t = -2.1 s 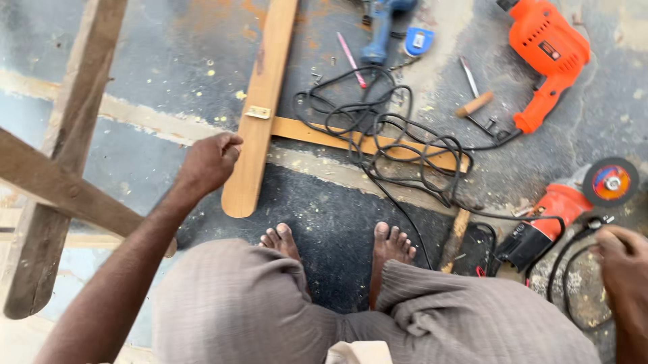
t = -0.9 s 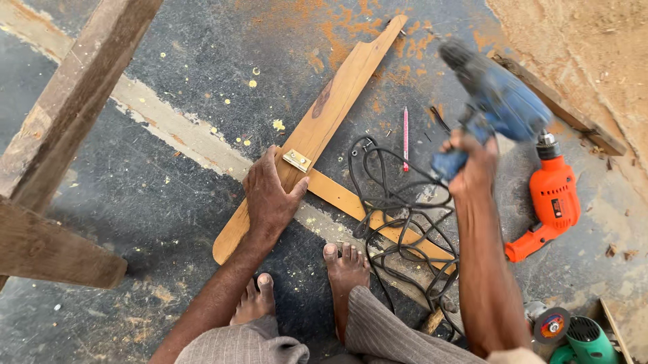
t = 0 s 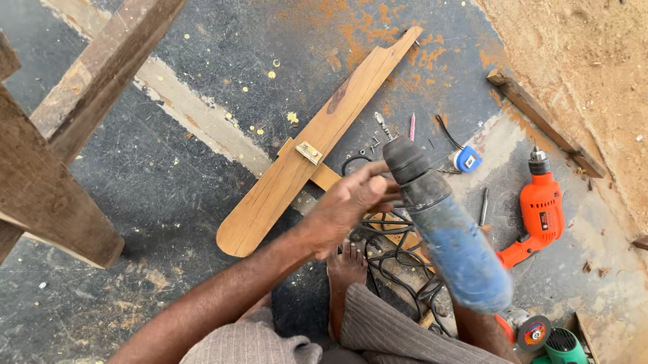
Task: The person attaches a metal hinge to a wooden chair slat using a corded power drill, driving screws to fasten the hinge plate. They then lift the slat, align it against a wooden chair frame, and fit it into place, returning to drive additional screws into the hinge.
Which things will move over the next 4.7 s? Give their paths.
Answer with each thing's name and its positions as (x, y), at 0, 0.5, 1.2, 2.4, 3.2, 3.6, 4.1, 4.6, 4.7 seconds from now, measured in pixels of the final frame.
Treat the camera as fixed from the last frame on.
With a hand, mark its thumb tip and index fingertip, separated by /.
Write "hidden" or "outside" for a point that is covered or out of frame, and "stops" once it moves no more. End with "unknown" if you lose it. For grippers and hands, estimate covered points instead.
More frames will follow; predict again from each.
blue corded power drill: (451, 238) (419, 263) (414, 154) (353, 127) (365, 141) (376, 140) (379, 143) (393, 131) (393, 134)
left hand: (380, 186)/(395, 170) (397, 213)/(407, 184) (328, 164)/(300, 136) (330, 155)/(305, 129) (334, 155)/(310, 126) (336, 160)/(314, 127) (333, 158)/(315, 121) (333, 158)/(311, 125) (333, 159)/(312, 127)
right hand: (420, 234)/(436, 209) (407, 246)/(429, 222) (402, 190)/(403, 174) (375, 161)/(374, 142) (389, 168)/(384, 139) (397, 169)/(394, 142) (408, 163)/(398, 133) (396, 170)/(393, 146) (394, 172)/(393, 148)

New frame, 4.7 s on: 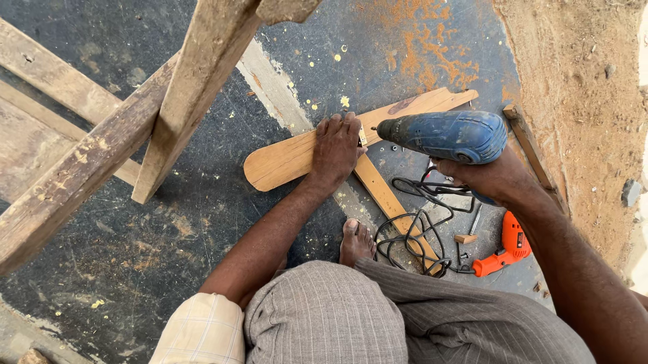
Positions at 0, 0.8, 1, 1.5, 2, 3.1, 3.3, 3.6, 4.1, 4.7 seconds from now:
long wooden chair slat with brass hinge: (362, 132) (361, 131) (361, 132) (361, 132) (362, 131) (356, 139) (355, 138) (352, 142) (377, 130) outside
blue corded power drill: (451, 136) (419, 145) (419, 148) (422, 153) (414, 147) (495, 211) (459, 237) (444, 242) outside outside
left hand: (367, 150)/(358, 118) (366, 148)/(358, 114) (367, 149)/(359, 114) (363, 149)/(358, 115) (363, 149)/(358, 115) (347, 164)/(342, 115) (329, 168)/(337, 117) (318, 176)/(325, 124) (325, 169)/(339, 132) (281, 131)/(235, 96)
right hand: (437, 169)/(437, 150) (423, 167)/(427, 146) (420, 169)/(425, 146) (415, 174)/(421, 151) (416, 178)/(424, 157) (485, 230)/(498, 197) (460, 245)/(467, 225) (436, 258)/(447, 235) (542, 91)/(517, 85) outside

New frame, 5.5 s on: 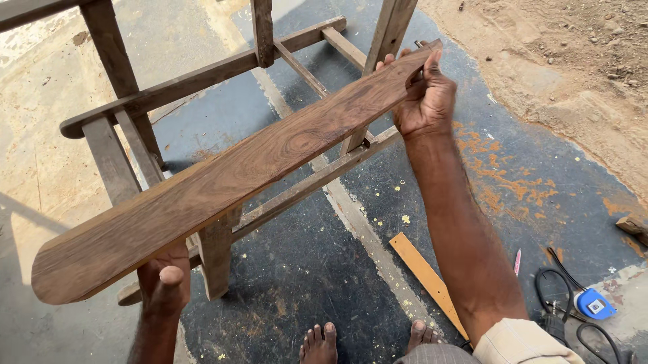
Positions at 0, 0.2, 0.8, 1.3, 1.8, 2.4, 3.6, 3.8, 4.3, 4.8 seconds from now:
long wooden chair slat with brass hinge: (253, 167) (238, 169) (243, 177) (248, 172) (236, 172) (240, 173) (201, 171) (193, 179) (182, 184) (195, 179)
left hand: (180, 273)/(167, 217) (187, 239)/(180, 201) (199, 240)/(184, 214) (241, 234)/(219, 215) (240, 227)/(200, 148) (218, 234)/(194, 161) (188, 246)/(156, 171) (183, 245)/(158, 172) (172, 251)/(150, 167) (169, 257)/(148, 172)
right hand: (442, 52)/(423, 45) (422, 48)/(402, 44) (413, 55)/(401, 61) (409, 48)/(396, 40) (396, 127)/(392, 106) (388, 295)/(373, 271) (186, 275)/(203, 208) (174, 283)/(185, 226) (202, 275)/(173, 214) (202, 279)/(166, 239)

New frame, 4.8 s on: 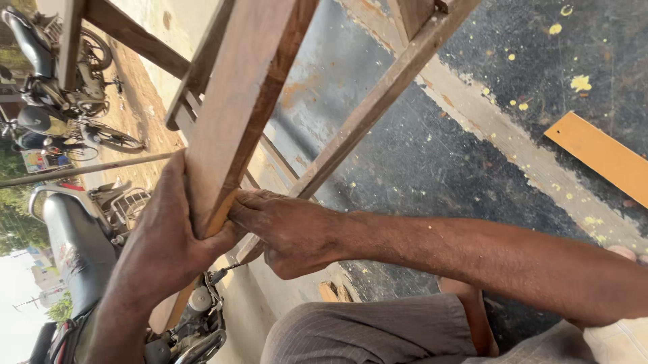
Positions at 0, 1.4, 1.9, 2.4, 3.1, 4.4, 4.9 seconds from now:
long wooden chair slat with brass hinge: (225, 136) (181, 166) (180, 158) (179, 159) (194, 143) (279, 129) (148, 80)
left hand: (235, 231)/(174, 150) (181, 212)/(168, 172) (170, 194)/(169, 183) (160, 196)/(169, 185) (173, 207)/(202, 206) (301, 177)/(266, 177) (193, 234)/(129, 235)
right hand: (277, 244)/(226, 212) (260, 255)/(202, 198) (208, 214)/(202, 206) (208, 218)/(201, 214) (242, 256)/(223, 206) outside unknown

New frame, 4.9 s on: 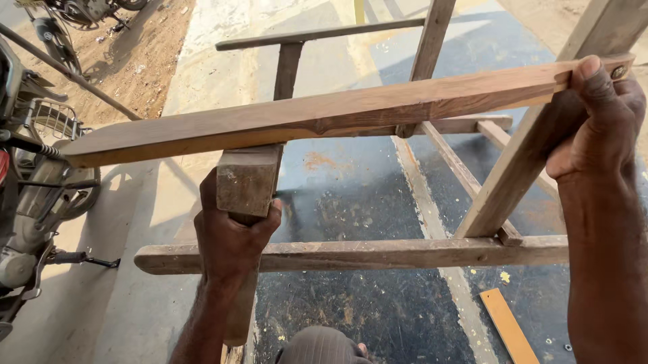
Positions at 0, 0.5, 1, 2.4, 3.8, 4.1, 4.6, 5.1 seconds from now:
long wooden chair slat with brass hinge: (344, 113) (334, 69) (323, 53) outside outside outside outside (296, 46)
left hand: (275, 207)/(226, 171) (259, 154)/(202, 81) (257, 138)/(217, 74) (291, 34)/(202, 31) (245, 38)/(190, 46) (245, 37)/(187, 44) (252, 37)/(194, 46) (259, 85)/(197, 89)
right hand: (584, 73)/(577, 58) (598, 19)/(587, 20) unknown

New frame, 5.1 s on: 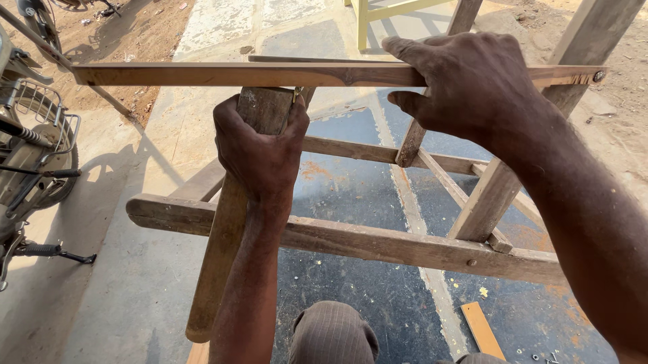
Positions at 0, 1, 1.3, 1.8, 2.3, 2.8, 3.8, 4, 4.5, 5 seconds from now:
long wooden chair slat with brass hinge: (339, 75) (339, 168) (351, 173) (348, 195) (468, 331) (501, 353) (503, 351) (504, 350) (503, 350) (510, 349)
left hand: (300, 104)/(246, 102) (326, 187)/(276, 182) (343, 189)/(301, 181) (340, 203)/(306, 182) (346, 318)/(351, 318) outside outside/(464, 334) outside/(466, 331) outside/(473, 334) outside/(501, 363)
right hand: (409, 101)/(413, 49) (462, 157)/(493, 150) (463, 175)/(511, 164) (402, 194)/(395, 173) (507, 338)/(531, 335) (541, 348)/(549, 328) outside outside outside outside

